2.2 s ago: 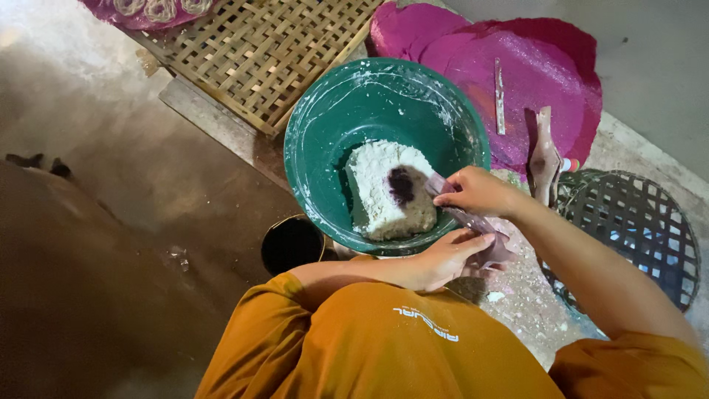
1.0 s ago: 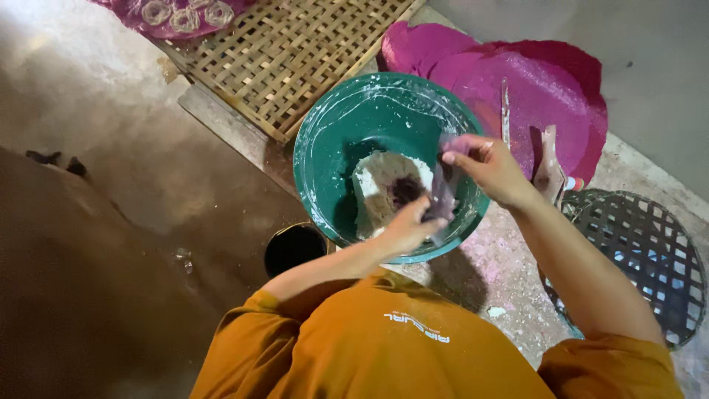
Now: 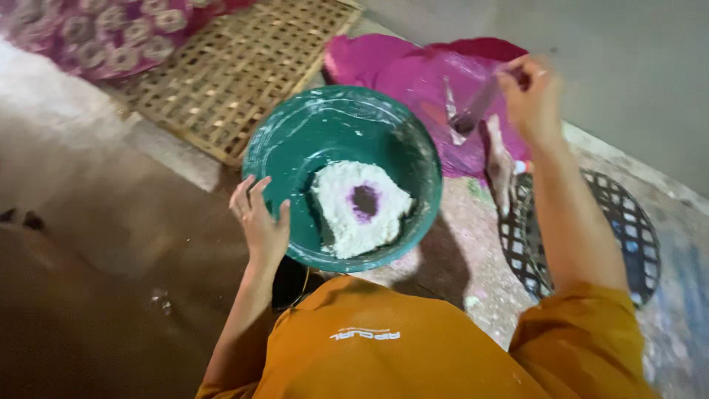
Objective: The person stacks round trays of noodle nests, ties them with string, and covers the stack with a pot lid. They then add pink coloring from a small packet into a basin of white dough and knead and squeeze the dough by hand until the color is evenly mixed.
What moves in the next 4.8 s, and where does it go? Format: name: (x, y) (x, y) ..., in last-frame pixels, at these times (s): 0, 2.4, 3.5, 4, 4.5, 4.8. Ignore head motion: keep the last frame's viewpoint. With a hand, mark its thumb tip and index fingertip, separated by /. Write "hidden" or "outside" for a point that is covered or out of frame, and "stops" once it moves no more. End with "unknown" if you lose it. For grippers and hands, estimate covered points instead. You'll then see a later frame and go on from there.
clear plastic coloring packet: (481, 104) hidden (520, 146) stops
black bucket with yellow handle: (290, 284) (198, 295) (237, 111) (222, 73) (271, 67) (330, 81)
left hand: (286, 201)/(269, 178) (219, 333)/(212, 331) (234, 191)/(228, 164) (214, 140)/(212, 107) (253, 127)/(258, 97) (295, 139)/(297, 113)
right hand: (501, 76)/(501, 74) (250, 290)/(260, 292) (281, 132)/(287, 131) (375, 190)/(380, 190) (348, 111)/(345, 109) (345, 130)/(350, 126)

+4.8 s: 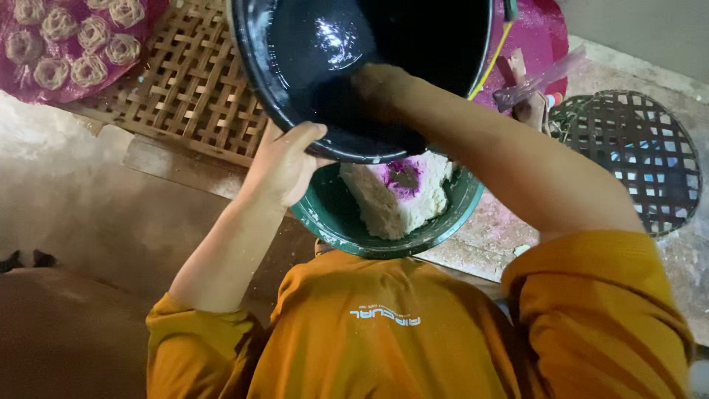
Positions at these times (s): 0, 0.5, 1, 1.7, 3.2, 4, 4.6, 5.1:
black bucket with yellow handle: (363, 58) (353, 46) (305, 31) (195, 27) (189, 39) stops
green plastic basin: (385, 191) (385, 191) (385, 191) (385, 191) (376, 137) stops
lump of dough: (397, 193) (397, 193) (397, 193) (397, 193) (385, 200) (380, 188) (392, 197) (377, 191)
left hand: (321, 125)/(314, 96) (316, 105)/(305, 72) (274, 84)/(267, 56) (197, 71)/(213, 78) (296, 196)/(268, 159) (297, 190)/(269, 152) (298, 199)/(275, 162) (298, 199)/(274, 160)
right hand: (355, 101)/(358, 94) (418, 165)/(421, 167) (419, 155)/(408, 151) (433, 161)/(422, 142) (378, 167)/(372, 169) (374, 127)/(359, 128) (406, 236)/(388, 208) (356, 168)/(346, 157)

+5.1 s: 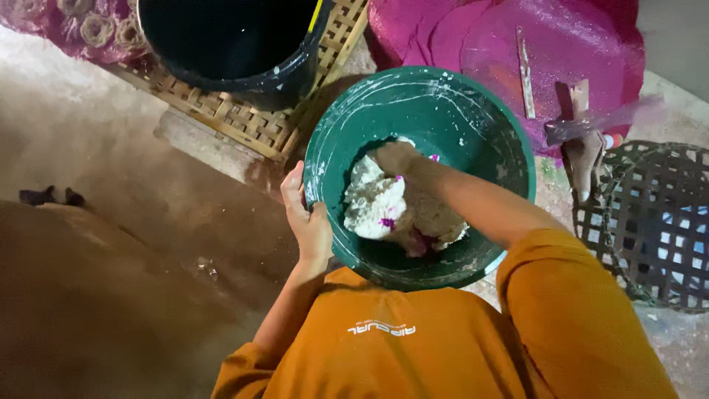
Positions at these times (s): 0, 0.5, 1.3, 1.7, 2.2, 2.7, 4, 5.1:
lump of dough: (401, 202) (403, 207) (399, 205) (396, 198) (396, 222) (398, 200) (390, 205) (411, 223)
left hand: (319, 207)/(302, 164) (322, 203)/(306, 161) (321, 203)/(303, 162) (317, 172)/(310, 131) (315, 168)/(310, 128) (318, 174)/(312, 137) (317, 172)/(312, 133) (318, 185)/(320, 151)
right hand: (384, 177)/(375, 163) (433, 131)/(413, 153) (399, 235)/(380, 213) (445, 180)/(425, 169) (357, 206)/(355, 207) (392, 204)/(387, 158) (330, 158)/(334, 166) (408, 270)/(396, 241)

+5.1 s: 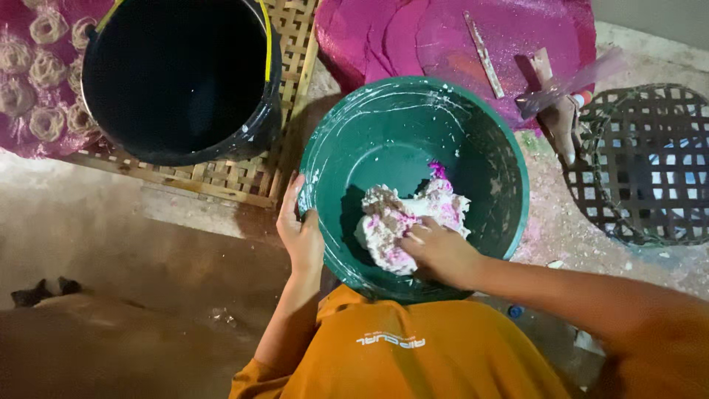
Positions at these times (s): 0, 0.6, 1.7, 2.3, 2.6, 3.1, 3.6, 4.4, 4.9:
lump of dough: (411, 221) (394, 208) (383, 200) (382, 199) (398, 229) (385, 195) (392, 207) (386, 208) (398, 213)
left hand: (311, 211)/(304, 177) (311, 205)/(302, 174) (310, 204)/(299, 167) (307, 195)/(296, 158) (309, 205)/(302, 166) (308, 201)/(303, 164) (311, 205)/(308, 169) (310, 194)/(304, 167) (312, 204)/(309, 174)
right hand: (421, 268)/(402, 243) (428, 243)/(427, 206) (380, 227)/(375, 218) (336, 129)/(334, 126) (411, 255)/(387, 234) (366, 160)/(351, 141) (389, 240)/(385, 229) (325, 178)/(327, 187) (390, 231)/(384, 179)

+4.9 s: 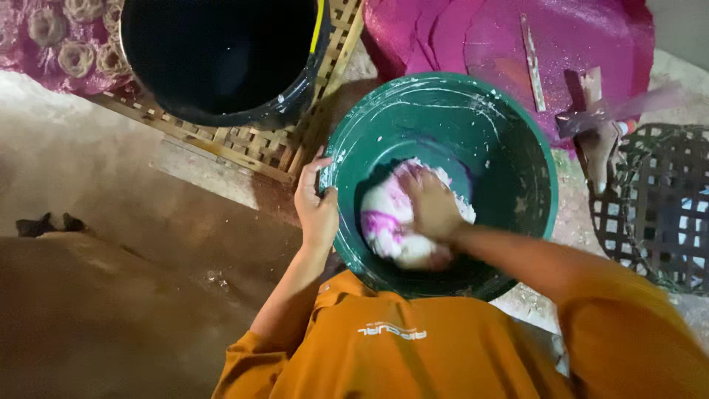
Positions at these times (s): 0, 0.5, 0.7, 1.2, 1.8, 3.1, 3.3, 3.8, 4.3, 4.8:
lump of dough: (412, 215) (412, 209) (409, 204) (407, 200) (410, 220) (402, 201) (405, 201) (405, 207) (424, 226) (411, 201)
left hand: (329, 191)/(331, 161) (330, 192)/(331, 164) (331, 192)/(331, 165) (331, 188)/(330, 157) (328, 180)/(324, 147) (328, 185)/(327, 157) (331, 184)/(328, 153) (329, 181)/(325, 149) (332, 189)/(331, 159) (331, 180)/(326, 147)
right hand: (400, 232)/(404, 179) (417, 275)/(409, 233) (399, 234)/(390, 220) (453, 217)/(444, 188) (368, 202)/(369, 190) (382, 199)/(385, 194) (393, 227)/(387, 214) (357, 149)/(357, 156) (423, 268)/(425, 209) (391, 188)/(385, 153)

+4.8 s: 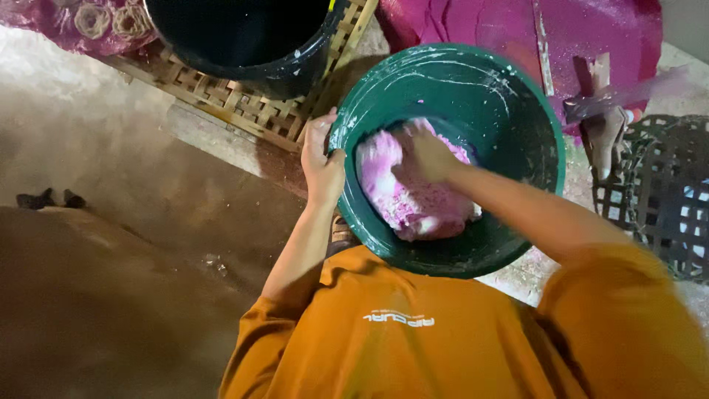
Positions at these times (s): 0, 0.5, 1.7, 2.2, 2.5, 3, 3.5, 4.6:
lump of dough: (415, 182) (413, 182) (435, 202) (425, 183) (423, 183) (416, 181) (409, 187) (425, 190)
left hand: (338, 155)/(335, 120) (338, 157)/(336, 126) (340, 165)/(339, 135) (337, 159)/(336, 126) (338, 162)/(337, 133) (340, 154)/(338, 120) (339, 148)/(337, 116) (340, 164)/(335, 132)
right hand: (396, 168)/(392, 132) (395, 186)/(399, 183) (422, 235)/(443, 169) (417, 195)/(406, 155) (406, 221)/(388, 204) (467, 179)/(459, 153) (366, 149)/(363, 151) (438, 254)/(425, 217)

